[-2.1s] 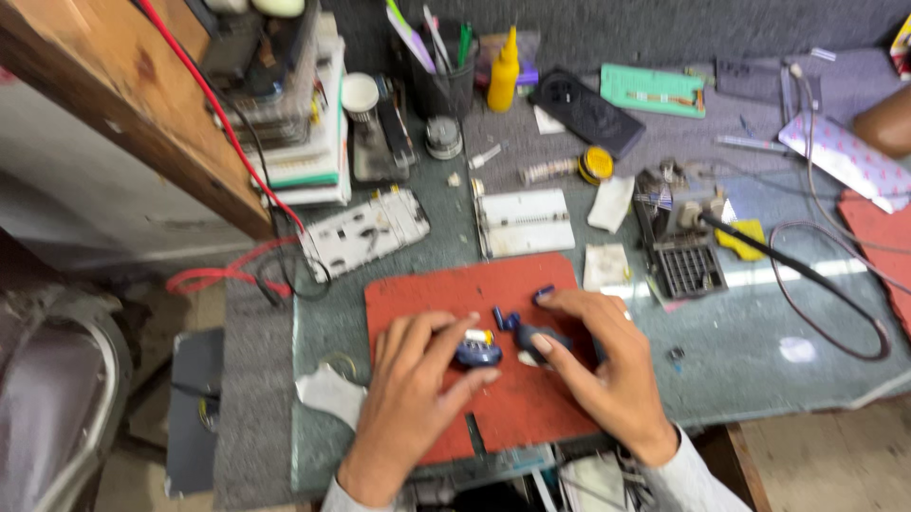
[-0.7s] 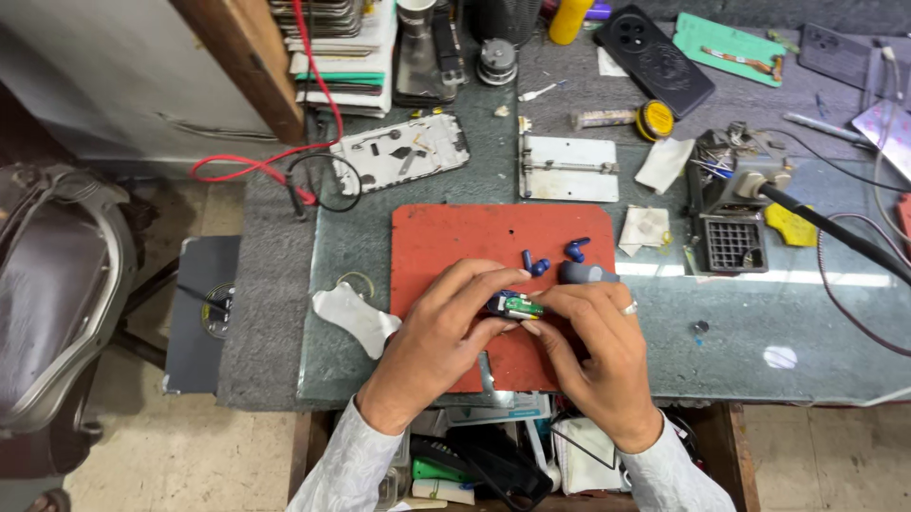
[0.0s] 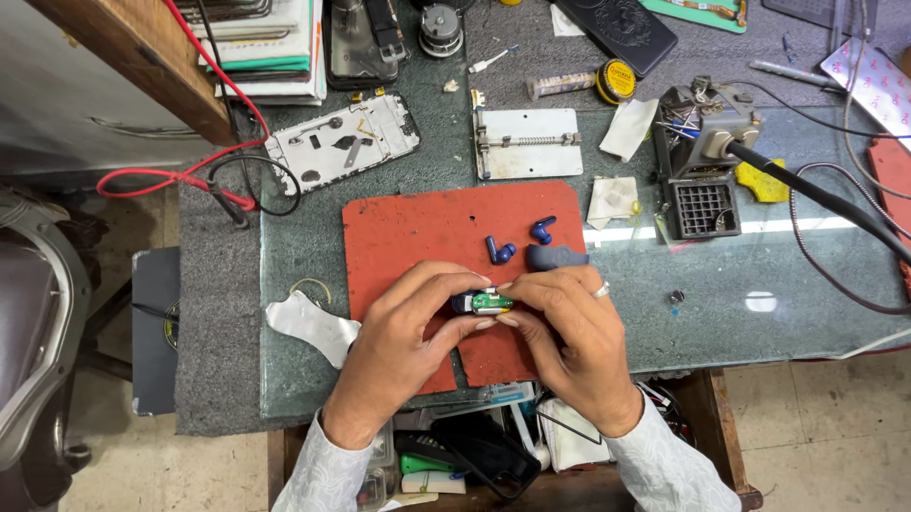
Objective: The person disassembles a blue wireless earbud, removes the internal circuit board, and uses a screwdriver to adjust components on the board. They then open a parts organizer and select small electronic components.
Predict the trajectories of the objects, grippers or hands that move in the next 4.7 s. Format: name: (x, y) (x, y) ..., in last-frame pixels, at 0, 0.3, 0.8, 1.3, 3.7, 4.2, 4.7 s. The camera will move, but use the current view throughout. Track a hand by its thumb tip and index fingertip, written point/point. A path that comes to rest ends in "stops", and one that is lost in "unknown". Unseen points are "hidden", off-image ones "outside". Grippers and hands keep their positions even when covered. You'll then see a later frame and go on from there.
blue earbud case inner assembly with green circuit board: (481, 302) (484, 304) (485, 297) (467, 282) (472, 292) (458, 287) (452, 275)
silver precision screwdriver with red cap: hidden hidden hidden hidden hidden (623, 136) (530, 283)
left hand: (488, 325)/(481, 284) (492, 327)/(483, 285) (495, 338)/(488, 276) (473, 306)/(464, 264) (479, 315)/(470, 260) (467, 305)/(455, 257) (465, 294)/(451, 250)
right hand: (506, 314)/(511, 292) (509, 315)/(510, 293) (515, 310)/(513, 301) (530, 294)/(530, 285) unknown

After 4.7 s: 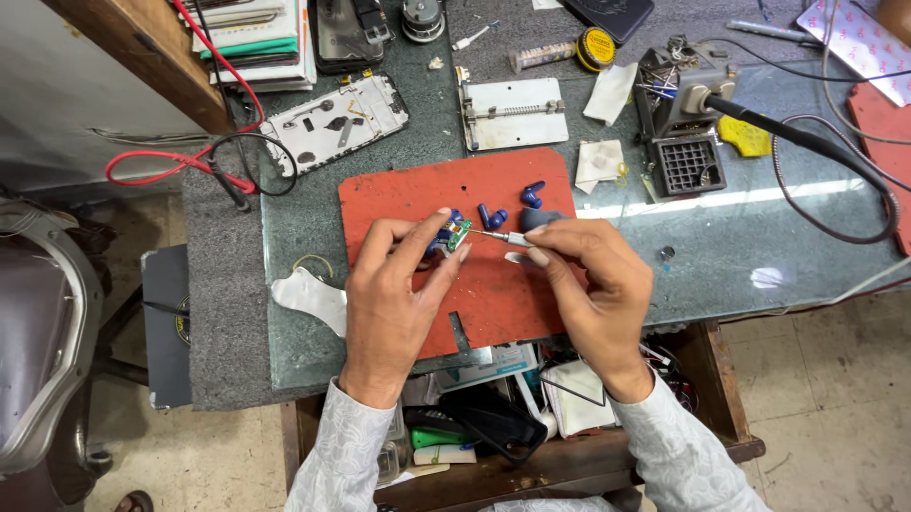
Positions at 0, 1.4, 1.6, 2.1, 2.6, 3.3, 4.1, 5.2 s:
silver precision screwdriver with red cap: (522, 239) (515, 264) (515, 258) (518, 261) (520, 257) (518, 256) (495, 293) (532, 238)
right hand: (537, 253)/(537, 237) (509, 268)/(513, 253) (504, 265)/(517, 249) (515, 267)/(521, 244) (516, 265)/(519, 245) (510, 264)/(513, 238) (465, 271)/(471, 252) (522, 256)/(514, 225)

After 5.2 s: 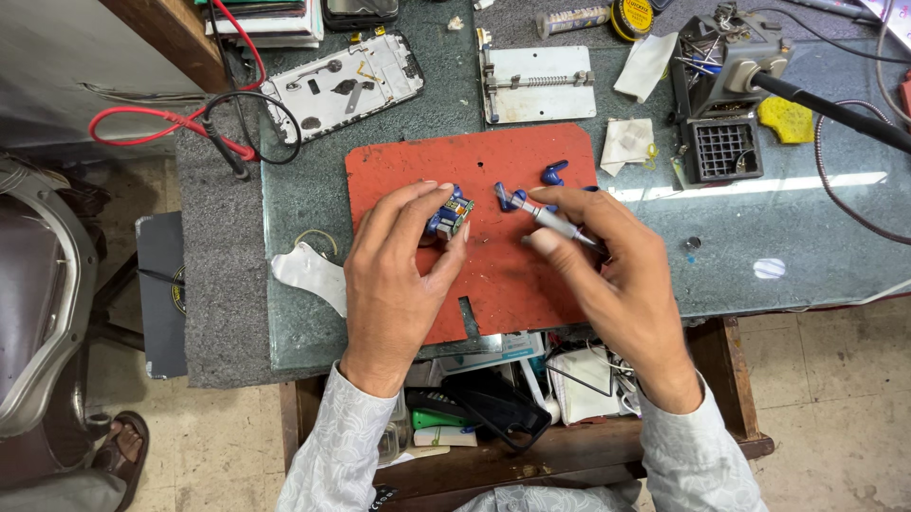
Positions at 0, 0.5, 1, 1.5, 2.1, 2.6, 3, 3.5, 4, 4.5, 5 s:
silver precision screwdriver with red cap: (552, 220) (531, 225) (532, 227) (539, 224) (528, 213) (524, 211) (522, 214) (522, 213) (525, 221) stops
right hand: (540, 239)/(534, 205) (540, 236)/(524, 212) (536, 233)/(523, 209) (533, 231)/(538, 213) (523, 219)/(530, 206) (520, 214)/(529, 203) (522, 223)/(526, 203) (525, 232)/(524, 204) (535, 232)/(522, 201) (530, 234)/(516, 203) (528, 235)/(519, 186)

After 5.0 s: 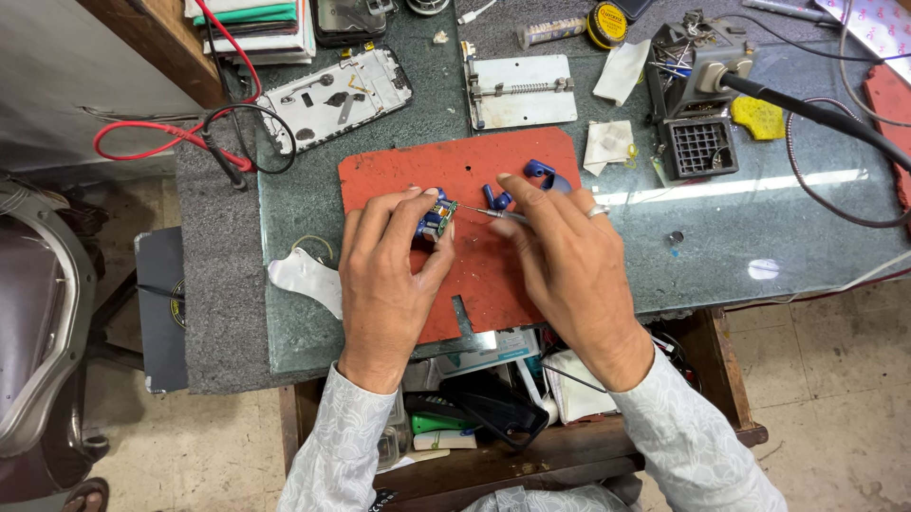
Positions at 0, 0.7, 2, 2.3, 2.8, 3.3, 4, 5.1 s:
blue earbud case inner assembly with green circuit board: (436, 218) (439, 218) (441, 234) (429, 226) (454, 238) stops
silver precision screwdriver with red cap: (515, 218) (504, 215) (621, 204) (595, 199) stops
left hand: (448, 234)/(433, 194) (450, 235)/(434, 194) (456, 261)/(446, 193) (454, 257)/(425, 197) (454, 255)/(447, 201) (455, 260)/(450, 204) (465, 270)/(454, 211) (449, 251)/(454, 204)
right hand: (515, 231)/(504, 184) (486, 217)/(491, 203) (608, 207)/(620, 191) (595, 208)/(610, 194) (476, 271)/(475, 207) (491, 268)/(489, 214) (491, 272)/(491, 220) (490, 274)/(490, 222)

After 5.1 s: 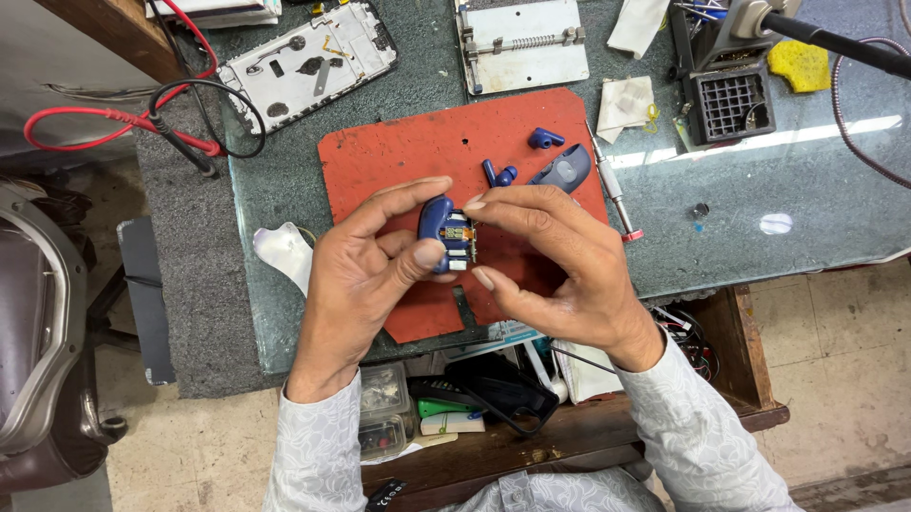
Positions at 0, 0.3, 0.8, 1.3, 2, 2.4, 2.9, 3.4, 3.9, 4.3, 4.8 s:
blue earbud case inner assembly with green circuit board: (447, 235) (451, 241) (454, 241) (456, 249) (458, 244) (453, 249) (445, 252) (450, 253) (459, 250) (464, 250) (467, 256)
left hand: (435, 246)/(440, 187) (411, 232)/(452, 195) (457, 284)/(461, 216) (458, 293)/(464, 232) (465, 269)/(469, 214) (446, 249)/(461, 230) (444, 249)/(453, 241) (451, 253)/(457, 240) (462, 256)/(463, 235) (472, 260)/(469, 229) (479, 263)/(468, 228)
right hand: (484, 268)/(482, 211) (488, 250)/(492, 227) (492, 253)/(491, 235) (490, 258)/(494, 249) (501, 241)/(505, 225) (499, 240)/(496, 227) (488, 249)/(490, 235) (489, 252)/(489, 235) (497, 246)/(495, 232) (512, 247)/(508, 241) (517, 249)/(506, 246)

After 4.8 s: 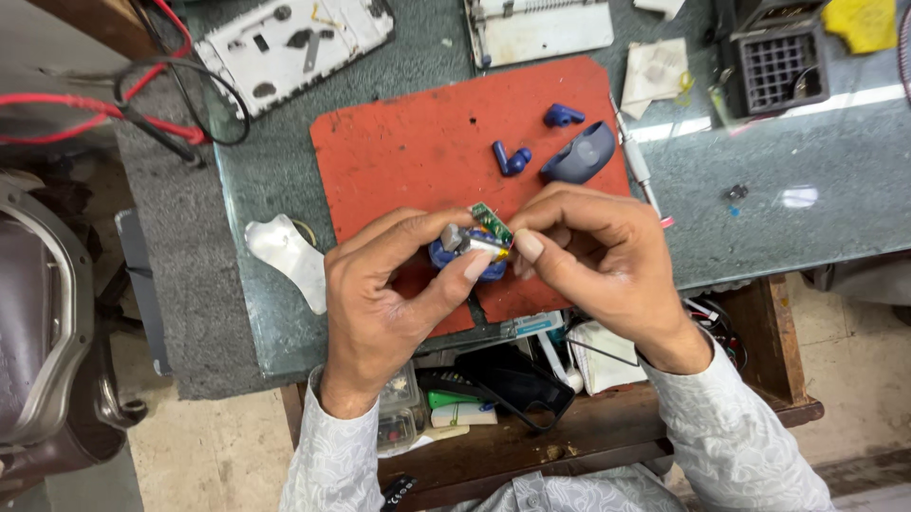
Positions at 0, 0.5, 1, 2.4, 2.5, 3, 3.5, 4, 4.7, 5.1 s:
blue earbud case inner assembly with green circuit board: (471, 249) (477, 258) (481, 255) (476, 251) (477, 251) (479, 258) (479, 258) (490, 245) stops
left hand: (484, 258)/(472, 219) (496, 267)/(485, 221) (499, 264)/(481, 212) (490, 258)/(473, 201) (491, 259)/(474, 202) (492, 262)/(475, 202) (491, 264)/(473, 206) (488, 266)/(478, 235) (483, 269)/(476, 253) (482, 268)/(477, 247)
right hand: (528, 241)/(515, 237) (511, 235)/(510, 236) (521, 229)/(509, 233) (527, 245)/(506, 226) (527, 245)/(506, 227) (529, 248)/(508, 232) (530, 249)/(510, 233) (529, 268)/(522, 237) (525, 285)/(524, 247) (527, 285)/(525, 248)

